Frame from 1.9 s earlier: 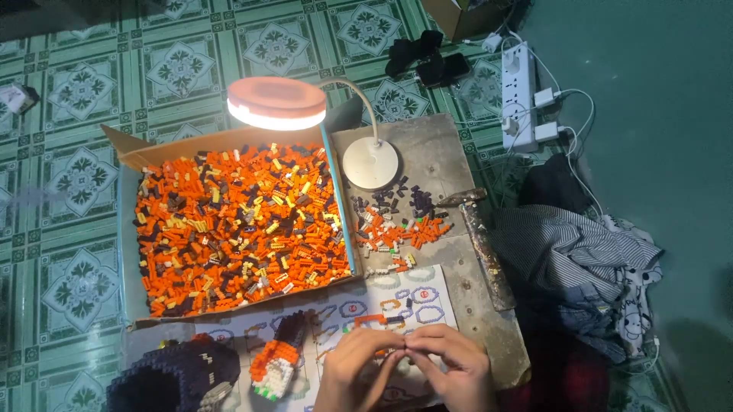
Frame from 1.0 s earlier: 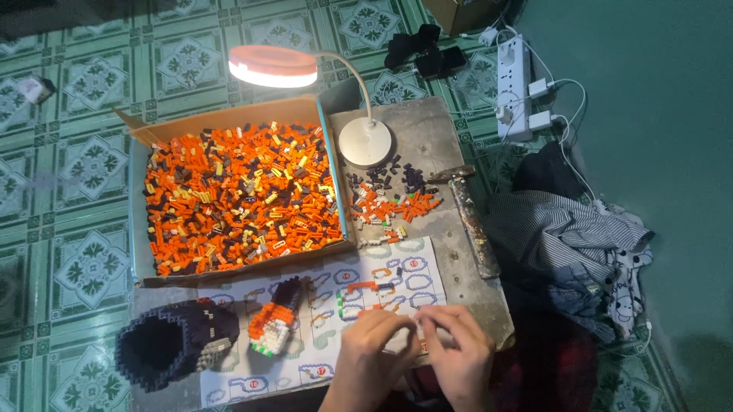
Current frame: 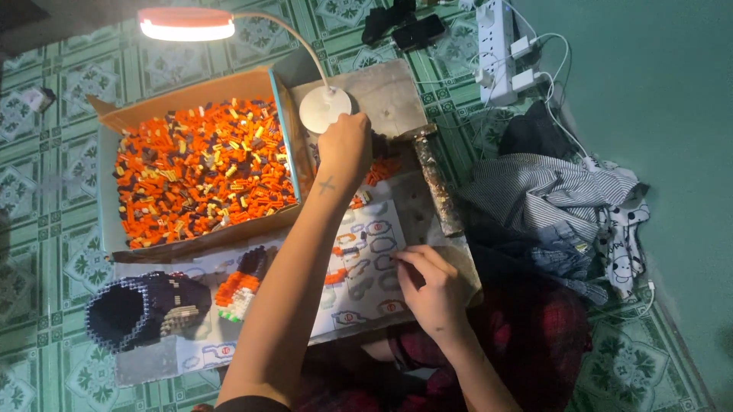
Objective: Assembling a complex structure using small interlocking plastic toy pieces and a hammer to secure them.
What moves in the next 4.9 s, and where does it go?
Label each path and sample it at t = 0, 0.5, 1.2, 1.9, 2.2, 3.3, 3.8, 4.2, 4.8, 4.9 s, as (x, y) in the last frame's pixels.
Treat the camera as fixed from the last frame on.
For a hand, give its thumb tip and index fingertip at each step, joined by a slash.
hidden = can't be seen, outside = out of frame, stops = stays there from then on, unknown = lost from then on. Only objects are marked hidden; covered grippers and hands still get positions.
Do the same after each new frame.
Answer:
small navy brick: (394, 259) (377, 266) (357, 273) (352, 282) (352, 282) (347, 279) (335, 261) stops
left hand: (359, 135)/(358, 136) (361, 285)/(362, 266) (350, 293)/(348, 281) (349, 285)/(349, 281) (348, 284)/(349, 282) (334, 290)/(332, 278) (328, 280)/(323, 264) stops
right hand: (400, 268)/(396, 255) (381, 274)/(379, 263) (366, 284)/(357, 272) (356, 277)/(351, 280) (357, 279)/(353, 281) (356, 289)/(349, 278) (346, 269)/(335, 259) (353, 271)/(340, 260) (343, 270)/(333, 259) (345, 271)/(332, 259)

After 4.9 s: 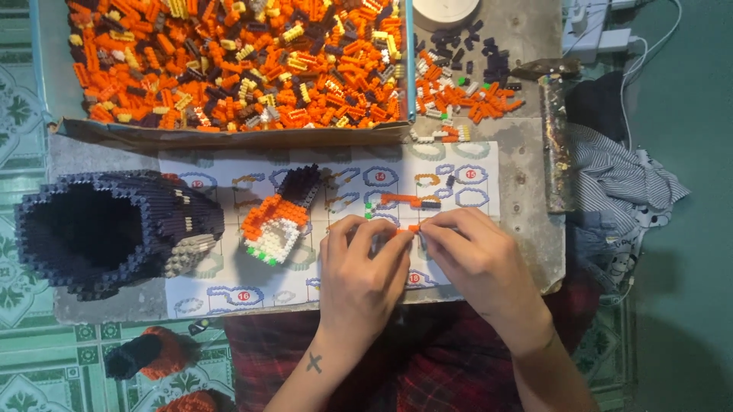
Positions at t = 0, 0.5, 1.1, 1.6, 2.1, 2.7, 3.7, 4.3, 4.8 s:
U-shaped orange, white, green and navy brick assembly: (396, 213) (396, 212) (397, 213) (395, 214) (395, 215) (399, 210) (399, 210) (398, 204) (382, 222)
small navy brick: (422, 229) (423, 228) (422, 229) (421, 230) (421, 230) (420, 229) (442, 219) hidden hidden
left hand: (406, 250)/(408, 228) (405, 250)/(406, 230) (406, 250)/(406, 232) (405, 249)/(406, 232) (404, 251)/(405, 232) (425, 297)/(440, 288) outside (406, 239)/(417, 211) (400, 241)/(393, 224)
right hand: (431, 244)/(424, 227) (433, 244)/(426, 231) (435, 244)/(427, 229) (432, 244)/(424, 227) (435, 244)/(428, 227) (432, 245)/(424, 230) (450, 224)/(447, 215) (458, 198)/(450, 177) (463, 191)/(464, 174)

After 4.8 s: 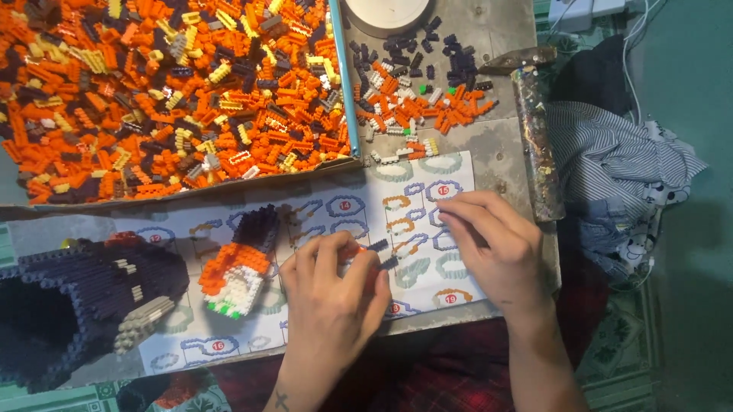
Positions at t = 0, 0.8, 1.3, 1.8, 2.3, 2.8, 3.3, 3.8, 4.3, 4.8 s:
small navy brick: (440, 213) (437, 220) (443, 210) (440, 206) (442, 206) (412, 244) (397, 246) (394, 244) hidden hidden
left hand: (382, 278)/(372, 262) (384, 278)/(376, 264) (386, 285)/(375, 263) (383, 284)/(375, 266) (381, 283)/(374, 264) (383, 282)/(381, 248) (382, 285)/(381, 251) (382, 283)/(381, 250) stops
right hand: (445, 219)/(443, 202) (446, 233)/(442, 222) (454, 224)/(446, 208) (458, 226)/(445, 207) (452, 224)/(447, 206) (421, 261)/(414, 246) (408, 261)/(400, 248) (407, 265)/(399, 249) (429, 205)/(413, 188) (427, 78)/(418, 67)

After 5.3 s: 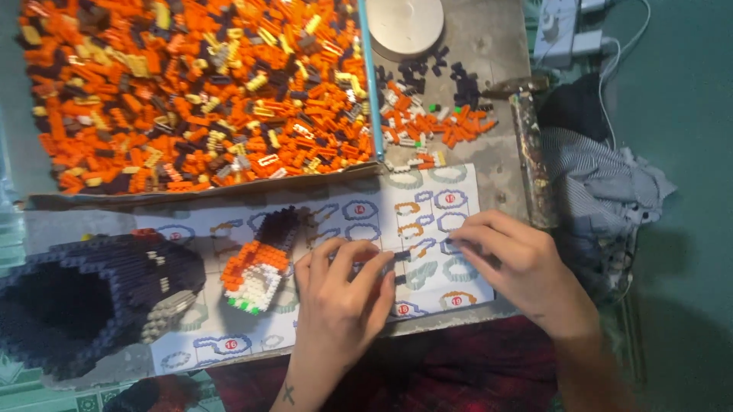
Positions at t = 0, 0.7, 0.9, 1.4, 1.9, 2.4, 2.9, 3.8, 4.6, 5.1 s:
U-shaped orange, white, green and navy brick assembly: (383, 265) (383, 265) (381, 263) (380, 266) (380, 267) (377, 266) (379, 264) (376, 261) (370, 256) (370, 255)
small navy brick: (451, 241) (452, 238) hidden hidden hidden hidden (441, 235) (456, 206) (448, 196) (448, 196)
small navy brick: hidden hidden hidden hidden hidden hidden hidden hidden (449, 71) (450, 217)
left hand: (389, 280)/(389, 254) (397, 280)/(399, 256) (394, 279)/(397, 256) (395, 281)/(397, 258) (397, 283)/(398, 259) (396, 279)/(397, 257) (394, 287)/(409, 253) (393, 284)/(399, 251) (389, 275)/(391, 248) (390, 274)/(393, 244)
right hand: (464, 255)/(454, 236) (440, 282)/(428, 262) (437, 284)/(424, 263) (424, 278)/(420, 265) (423, 276)/(419, 262) (425, 275)/(414, 258) (460, 256)/(442, 237) (467, 215)/(466, 199) (455, 75)/(451, 70) (461, 242)/(449, 215)

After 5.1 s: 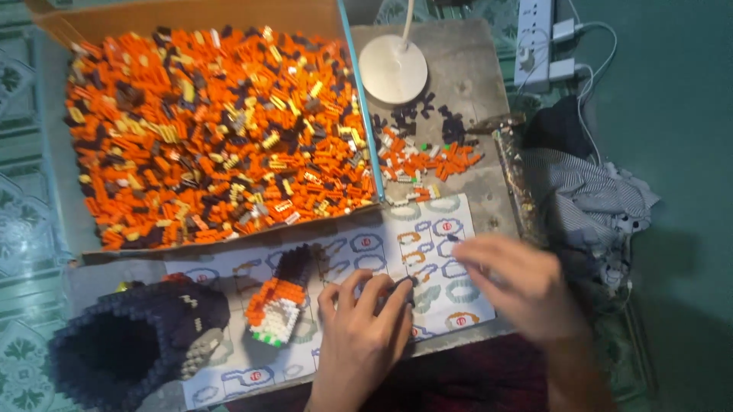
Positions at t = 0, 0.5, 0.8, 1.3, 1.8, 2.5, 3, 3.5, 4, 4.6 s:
U-shaped orange, white, green and navy brick assembly: (386, 293) (400, 294) (401, 290) stops
small navy brick: (457, 254) (443, 278) (443, 279) (436, 281) (429, 281) (426, 281) (416, 275) (415, 269) (420, 274) hidden
right hand: (470, 276)/(457, 253) (451, 296)/(445, 278) (449, 295)/(445, 280) (442, 295)/(438, 280) (436, 294)/(437, 282) (436, 293)/(435, 285) (427, 285)/(427, 284) (434, 273)/(429, 267) (429, 279)/(423, 278) (432, 278)/(432, 270)

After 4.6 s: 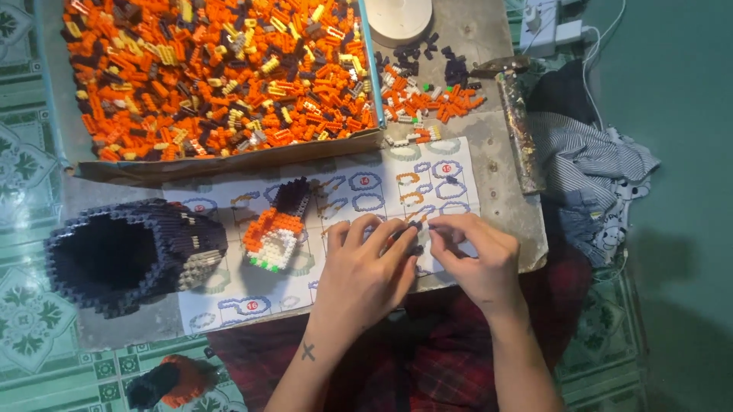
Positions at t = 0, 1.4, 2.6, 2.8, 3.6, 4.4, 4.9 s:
small navy brick: hidden hidden hidden (442, 61) (436, 217) (421, 217) (419, 218)
left hand: (415, 258)/(414, 232) (416, 269)/(414, 222) (413, 264)/(411, 214) (407, 271)/(414, 217) (409, 261)/(413, 216) stops
right hand: (432, 230)/(433, 221) (431, 237)/(432, 226) (460, 73)/(456, 69) (454, 68)/(442, 61) (442, 232)/(443, 217) (428, 235)/(425, 216) (430, 240)/(424, 219)

